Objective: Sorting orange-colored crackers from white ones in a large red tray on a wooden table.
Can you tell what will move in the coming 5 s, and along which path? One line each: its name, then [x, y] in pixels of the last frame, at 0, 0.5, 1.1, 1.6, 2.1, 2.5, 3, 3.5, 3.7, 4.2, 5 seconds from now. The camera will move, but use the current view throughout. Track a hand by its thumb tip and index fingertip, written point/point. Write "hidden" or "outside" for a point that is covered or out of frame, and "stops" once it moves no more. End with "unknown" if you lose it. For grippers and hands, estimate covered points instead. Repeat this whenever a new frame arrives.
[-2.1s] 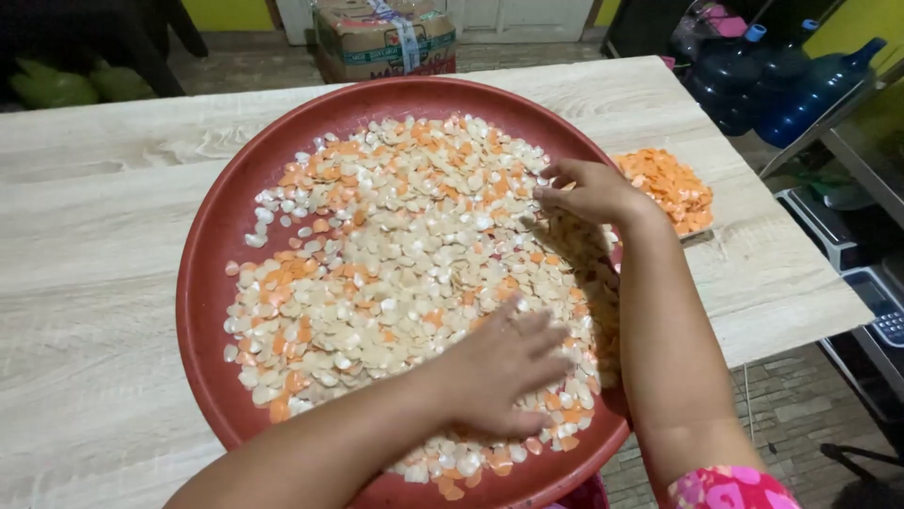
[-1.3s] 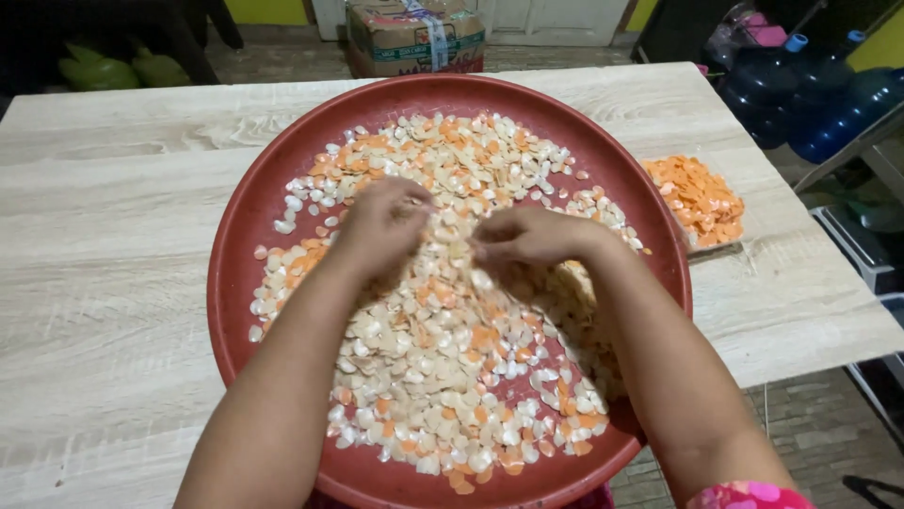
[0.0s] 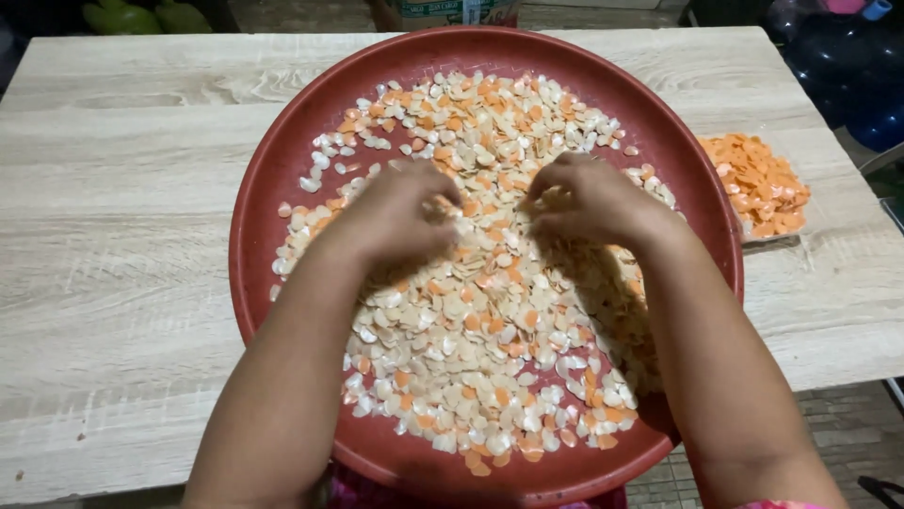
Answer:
left hand: [432, 243]/[440, 222] [422, 231]/[429, 218] [460, 242]/[460, 232] [462, 247]/[456, 237] [447, 197]/[451, 182] [471, 235]/[468, 230] [470, 223]/[466, 228] [464, 184]/[470, 194] [480, 221]/[480, 216] [486, 207]/[487, 203] [444, 153]/[448, 157]
right hand: [547, 238]/[538, 211] [561, 206]/[563, 190] [510, 233]/[511, 230] [511, 210]/[512, 200] [523, 261]/[519, 246] [533, 233]/[538, 227] [543, 211]/[543, 213] [562, 179]/[572, 173] [571, 216]/[570, 199] [584, 177]/[574, 172] [546, 218]/[550, 201]

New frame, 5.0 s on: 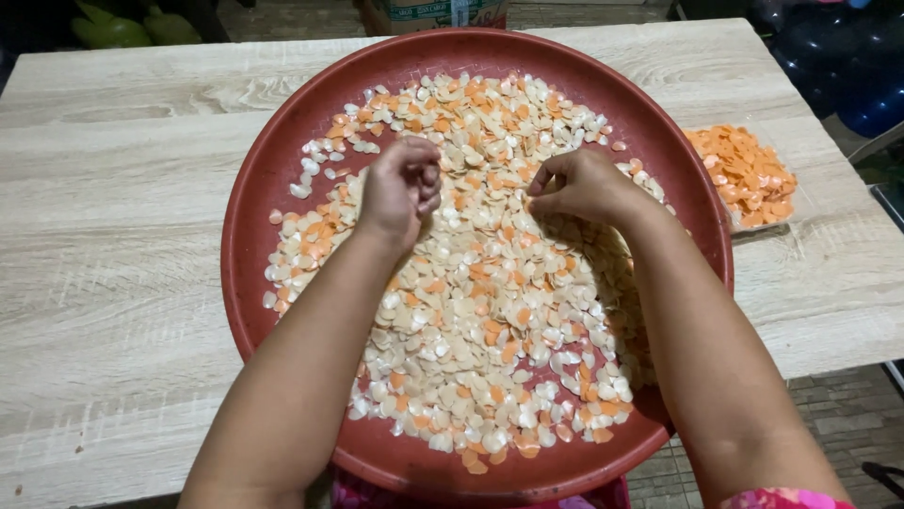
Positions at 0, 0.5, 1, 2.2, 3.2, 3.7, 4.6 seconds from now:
left hand: [427, 153]/[431, 157] [459, 204]/[461, 193] [459, 208]/[458, 203] [464, 205]/[470, 197] [430, 208]/[437, 201] [467, 253]/[467, 246] [433, 154]/[433, 178]
right hand: [533, 214]/[536, 198] [578, 141]/[570, 134] [497, 191]/[491, 179] [518, 176]/[521, 170] [498, 238]/[496, 229] [495, 234]/[503, 224] [509, 218]/[506, 216]

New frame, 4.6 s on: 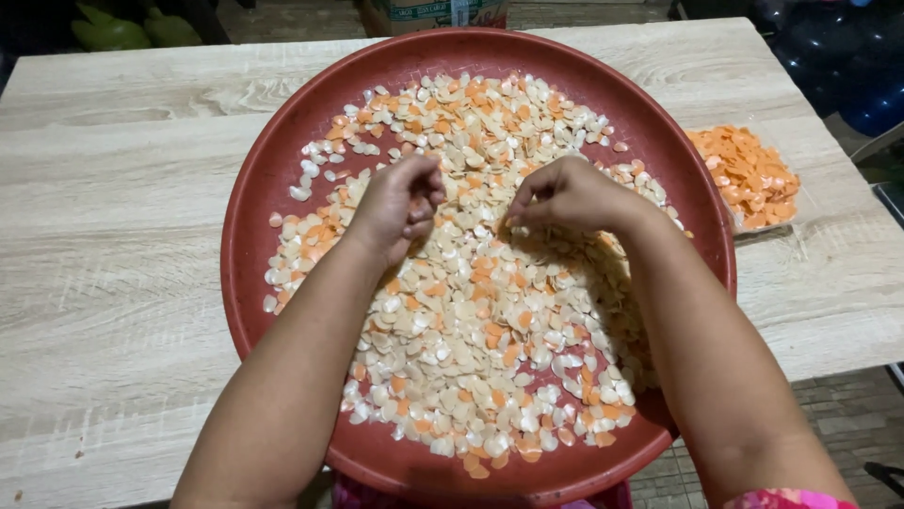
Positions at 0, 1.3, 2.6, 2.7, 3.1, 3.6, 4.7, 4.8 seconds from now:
left hand: [435, 162]/[435, 186] [496, 219]/[491, 233] [500, 246]/[504, 242] [501, 246]/[506, 243] [503, 245]/[507, 237] [442, 169]/[436, 177] [468, 228]/[468, 218] [467, 224]/[466, 219]
right hand: [512, 226]/[509, 223] [535, 237]/[538, 235] [596, 171]/[591, 161] [617, 154]/[609, 145] [585, 148]/[570, 146] [502, 326]/[477, 296] [500, 220]/[491, 207] [501, 208]/[494, 199]

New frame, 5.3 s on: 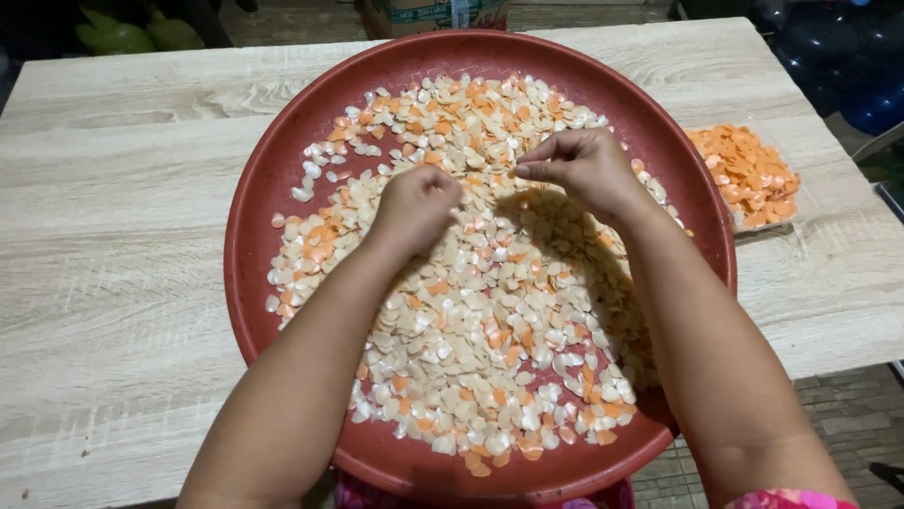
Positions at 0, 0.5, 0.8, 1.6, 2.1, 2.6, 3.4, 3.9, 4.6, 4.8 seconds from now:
handful of orange crackers: hidden [582, 149] hidden hidden hidden hidden [565, 158] [548, 171] [522, 192] [514, 198]
left hand: [461, 199]/[463, 201] [431, 160]/[437, 175] [469, 230]/[472, 224] [428, 180]/[416, 181] [480, 236]/[483, 223] [451, 193]/[437, 193] [466, 199]/[468, 198] [468, 186]/[469, 186] [437, 165]/[435, 173] [421, 144]/[444, 164]
right hand: [512, 171]/[519, 155] [588, 128]/[579, 128] [534, 189]/[534, 178] [552, 168]/[546, 162] [529, 191]/[529, 190] [542, 212]/[538, 205] [564, 144]/[548, 150] [498, 270]/[495, 259] [514, 170]/[521, 180] [509, 138]/[491, 180]

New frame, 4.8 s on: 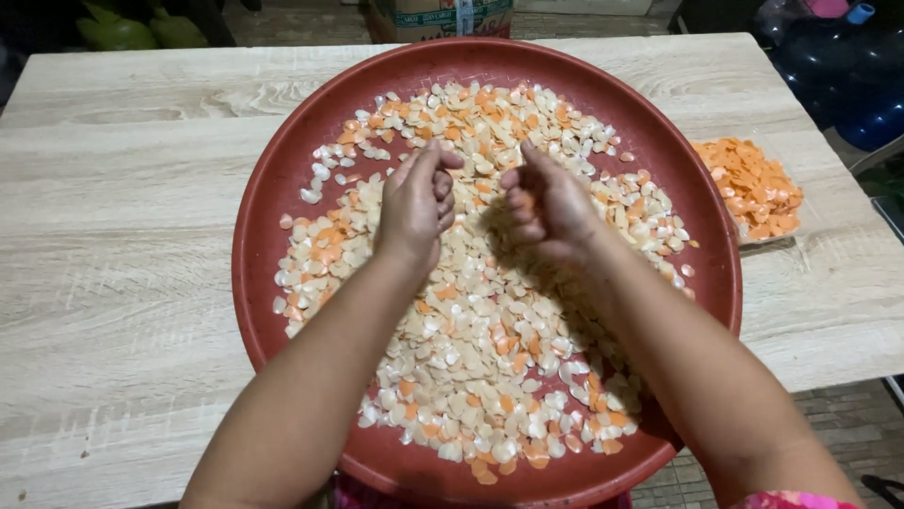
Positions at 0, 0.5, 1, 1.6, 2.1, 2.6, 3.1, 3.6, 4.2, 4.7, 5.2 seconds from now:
handful of orange crackers: [525, 204] [478, 247] [720, 128] [786, 163] hidden hidden hidden hidden hidden hidden hidden
left hand: [436, 147]/[458, 168] [421, 156]/[501, 174] [387, 147]/[462, 158] [399, 144]/[467, 164] [423, 136]/[449, 155] [457, 178]/[458, 177] [456, 186]/[456, 181] [475, 233]/[473, 227] [477, 235]/[472, 229] [481, 233]/[477, 229] [460, 188]/[452, 184]
right hand: [523, 143]/[503, 185] [494, 176]/[462, 218] [760, 99]/[730, 108] outside/[843, 122] [880, 99]/[835, 96] [503, 224]/[512, 202] [567, 277]/[545, 271] [523, 236]/[522, 227] [517, 249]/[520, 244] [545, 177]/[534, 155] [500, 219]/[498, 202]

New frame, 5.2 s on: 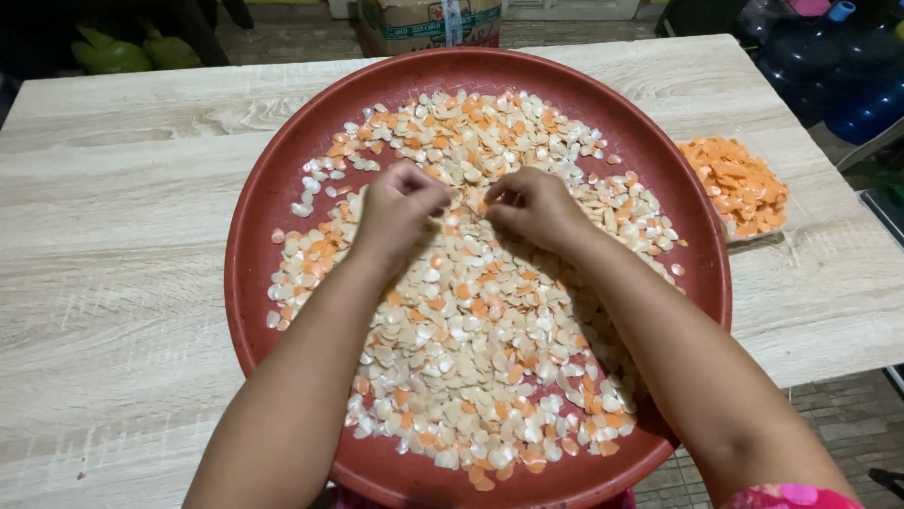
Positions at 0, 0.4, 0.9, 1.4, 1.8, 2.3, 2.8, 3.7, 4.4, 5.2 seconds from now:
left hand: [448, 197]/[440, 193] [451, 200]/[449, 177] [444, 227]/[452, 222] [434, 267]/[438, 254] [432, 275]/[430, 269] [440, 212]/[446, 211] [452, 199]/[451, 202] [485, 303]/[473, 305] [496, 247]/[497, 248] [486, 262]/[485, 259]
right hand: [490, 226]/[488, 209] [491, 214]/[491, 205] [483, 246]/[471, 244] [474, 305]/[471, 296] [486, 255]/[487, 238] [506, 235]/[496, 234] [492, 313]/[488, 305] [522, 288]/[513, 272] [552, 221]/[538, 224] [501, 271]/[502, 259]

